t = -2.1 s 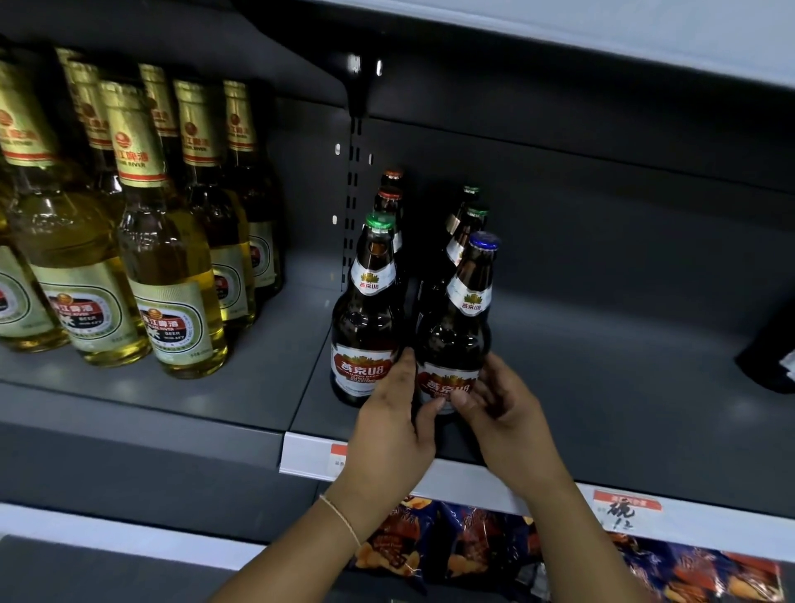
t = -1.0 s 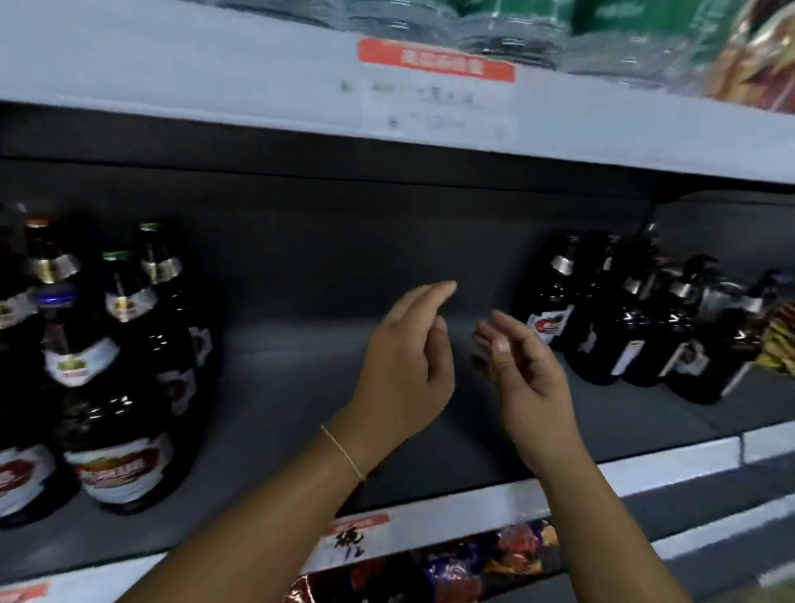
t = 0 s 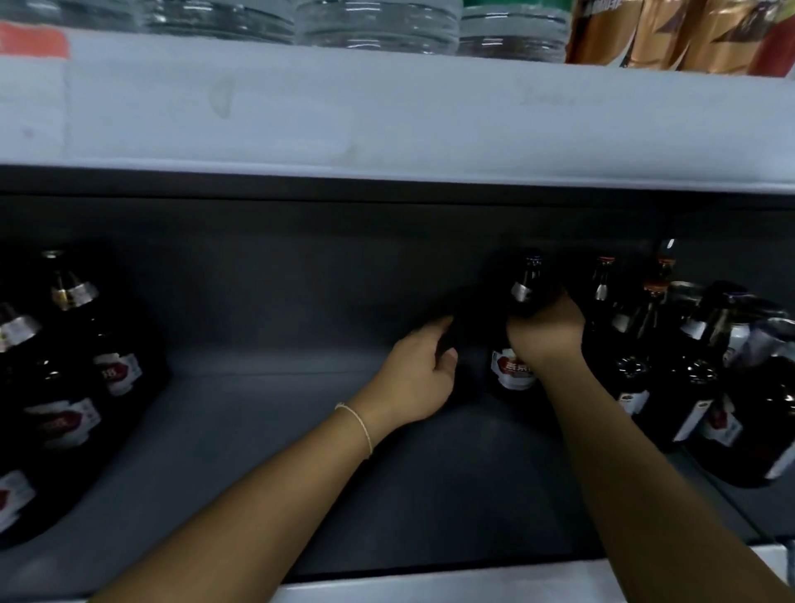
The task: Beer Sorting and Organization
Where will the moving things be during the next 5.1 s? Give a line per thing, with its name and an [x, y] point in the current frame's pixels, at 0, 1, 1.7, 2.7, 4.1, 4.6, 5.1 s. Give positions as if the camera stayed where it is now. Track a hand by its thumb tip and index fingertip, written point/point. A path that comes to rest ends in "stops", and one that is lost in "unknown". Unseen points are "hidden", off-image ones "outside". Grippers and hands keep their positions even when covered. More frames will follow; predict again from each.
dark beer bottle with blue cap: [517, 333] [323, 347] [224, 340] [196, 333] [175, 332] stops
dark beer bottle with orange cap: [631, 367] [631, 367] [631, 367] [631, 367] [631, 367] [631, 367] [609, 371]
left hand: [453, 348]/[450, 311] [308, 408]/[280, 359] [194, 386]/[153, 361] [193, 407]/[147, 362] [254, 359]/[252, 323] [479, 320]/[477, 292] [530, 346]/[525, 319]
right hand: [514, 299]/[523, 300] [260, 311]/[282, 304] [142, 315]/[162, 311] [134, 308]/[165, 295] [324, 314]/[341, 296] [575, 319]/[605, 296] [620, 321]/[639, 301]

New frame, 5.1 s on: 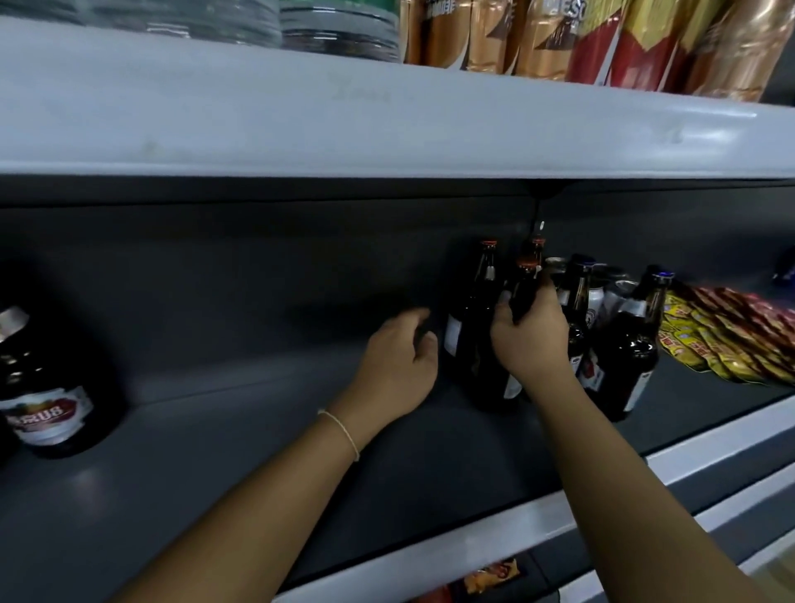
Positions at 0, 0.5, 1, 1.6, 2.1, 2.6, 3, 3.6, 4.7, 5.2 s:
dark beer bottle with orange cap: [507, 342] [501, 350] [403, 375] [181, 424] [25, 424] [22, 433] outside [22, 425] [13, 422] outside
left hand: [431, 330]/[426, 305] [416, 352]/[412, 323] [344, 411]/[339, 350] [173, 523]/[178, 450] [40, 512]/outside [15, 497]/outside outside outside outside outside
right hand: [505, 297]/[518, 278] [491, 303]/[516, 295] [402, 317]/[403, 307] [72, 374]/[149, 326] outside outside outside [18, 516]/[34, 456] [6, 510]/[34, 452] [170, 445]/[163, 408]

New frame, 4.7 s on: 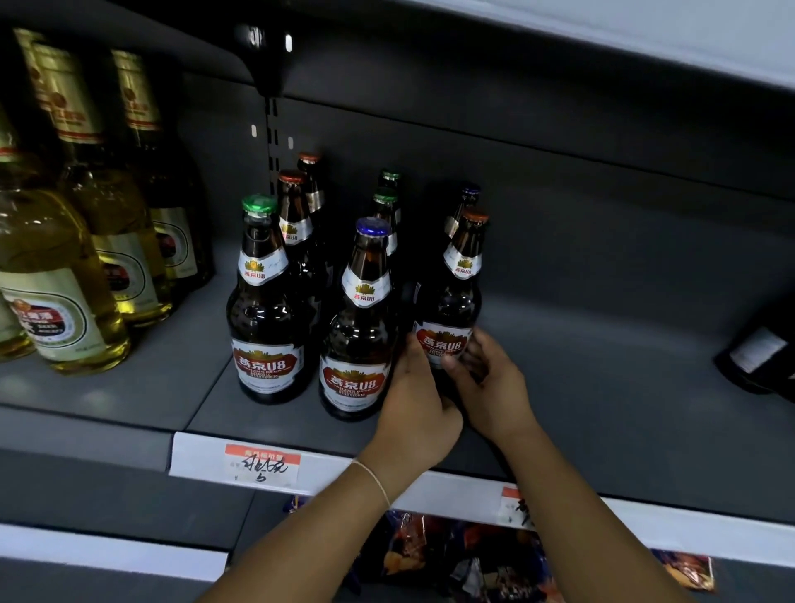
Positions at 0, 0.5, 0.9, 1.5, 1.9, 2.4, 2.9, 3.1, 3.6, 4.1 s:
dark beer bottle with blue cap: outside outside outside outside outside outside outside outside outside [608, 347]
left hand: [439, 392]/[410, 320] [511, 407]/[494, 334] [725, 338]/[724, 301] outside outside outside outside outside [742, 452]/[709, 389] [592, 425]/[556, 364]
right hand: [446, 361]/[456, 328] [546, 359]/[538, 328] [743, 358]/[735, 337] outside outside outside outside outside [772, 378]/[758, 326] [576, 377]/[591, 319]

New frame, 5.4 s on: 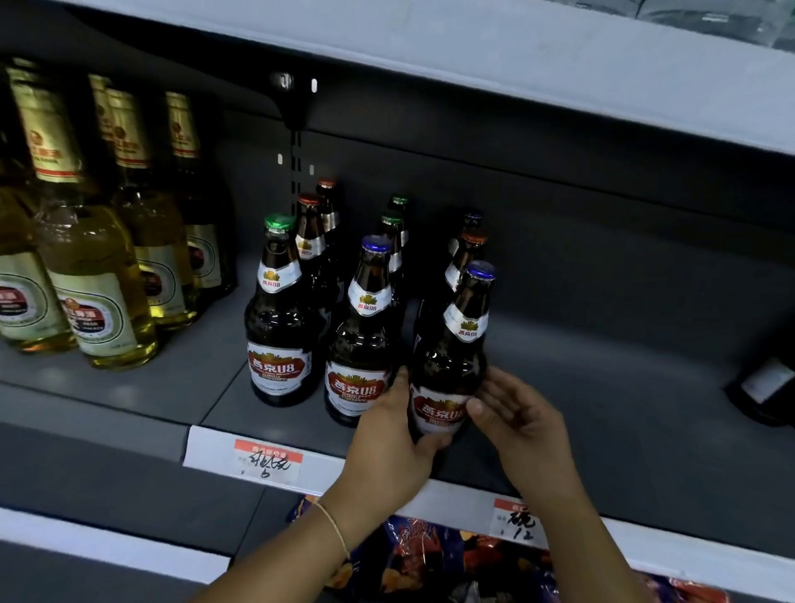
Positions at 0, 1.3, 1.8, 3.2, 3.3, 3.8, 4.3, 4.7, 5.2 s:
dark beer bottle with blue cap: outside outside outside outside outside outside outside [672, 353] [574, 327]
left hand: [451, 430]/[420, 358] [435, 454]/[409, 397] [533, 417]/[532, 379] outside outside outside [769, 462]/[769, 419] [666, 427]/[639, 378] [580, 391]/[549, 355]
right hand: [469, 414]/[477, 371] [463, 415]/[463, 383] [560, 397]/[546, 377] outside outside outside outside/[770, 367] [657, 378]/[657, 338] [554, 361]/[575, 322]

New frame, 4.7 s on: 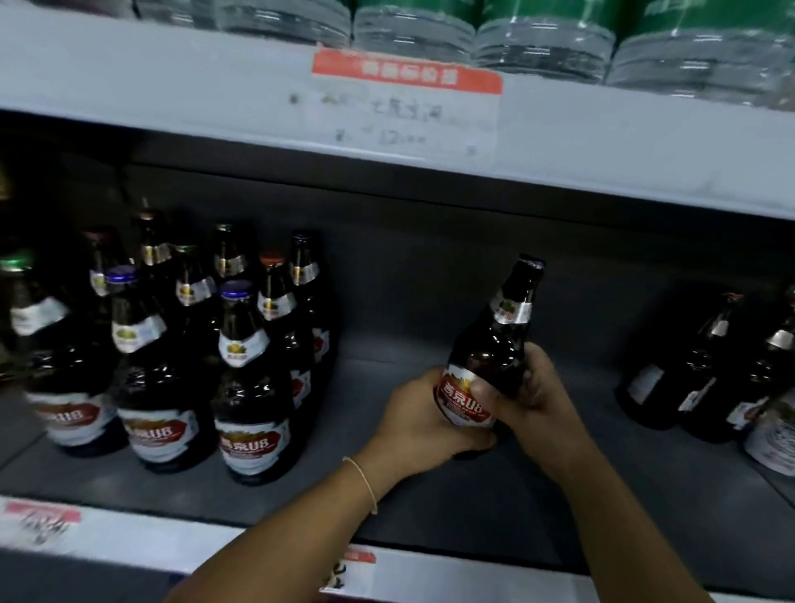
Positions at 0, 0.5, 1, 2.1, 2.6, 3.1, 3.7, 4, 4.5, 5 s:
dark beer bottle with blue cap: [487, 363] [395, 342] [367, 336] [365, 322] [368, 321] stops
dark beer bottle with orange cap: [677, 370] [677, 370] [677, 370] [677, 370] [677, 370] [677, 370] [677, 370] [668, 366] [649, 363] [654, 374]
left hand: [494, 443]/[474, 392] [424, 410]/[393, 374] [397, 390]/[374, 363] [370, 392]/[361, 346] [369, 397]/[366, 352] [367, 398]/[343, 344] [566, 350]/[554, 309] [658, 352]/[651, 309] [664, 362]/[655, 322] [627, 389]/[611, 343]
right hand: [475, 391]/[488, 348] [393, 380]/[404, 338] [367, 369]/[372, 327] [363, 372]/[371, 340] [363, 374]/[371, 342] [378, 371]/[394, 331] [610, 357]/[630, 332] [712, 353]/[731, 334] [680, 339]/[695, 326] [658, 336]/[681, 348]

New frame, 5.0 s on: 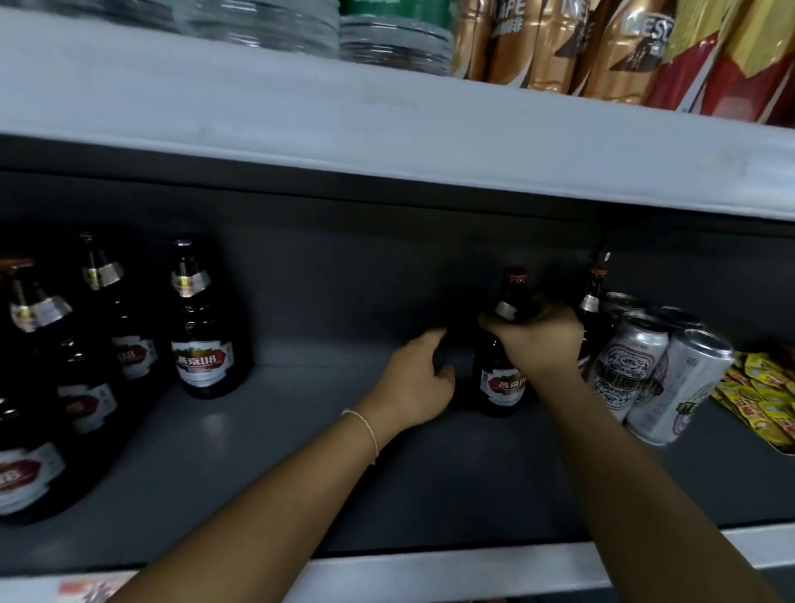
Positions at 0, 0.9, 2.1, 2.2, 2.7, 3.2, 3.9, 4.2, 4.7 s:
dark beer bottle with orange cap: [504, 348] [181, 370] [93, 385] [101, 382] [120, 367] [135, 365] [141, 363] [138, 366] [128, 368]
left hand: [450, 365]/[442, 322] [280, 439]/[250, 381] [195, 431]/[174, 382] [190, 432]/[168, 382] [153, 462]/[149, 392] [140, 469]/[147, 387] [136, 473]/[148, 391] [135, 471]/[147, 396] [162, 469]/[178, 395]
right hand: [483, 311]/[504, 321] [218, 316]/[275, 317] [166, 406]/[163, 336] [167, 404]/[178, 338] [178, 401]/[212, 344] [182, 433]/[195, 387] [191, 430]/[196, 383] [184, 431]/[191, 383] [243, 402]/[260, 376]

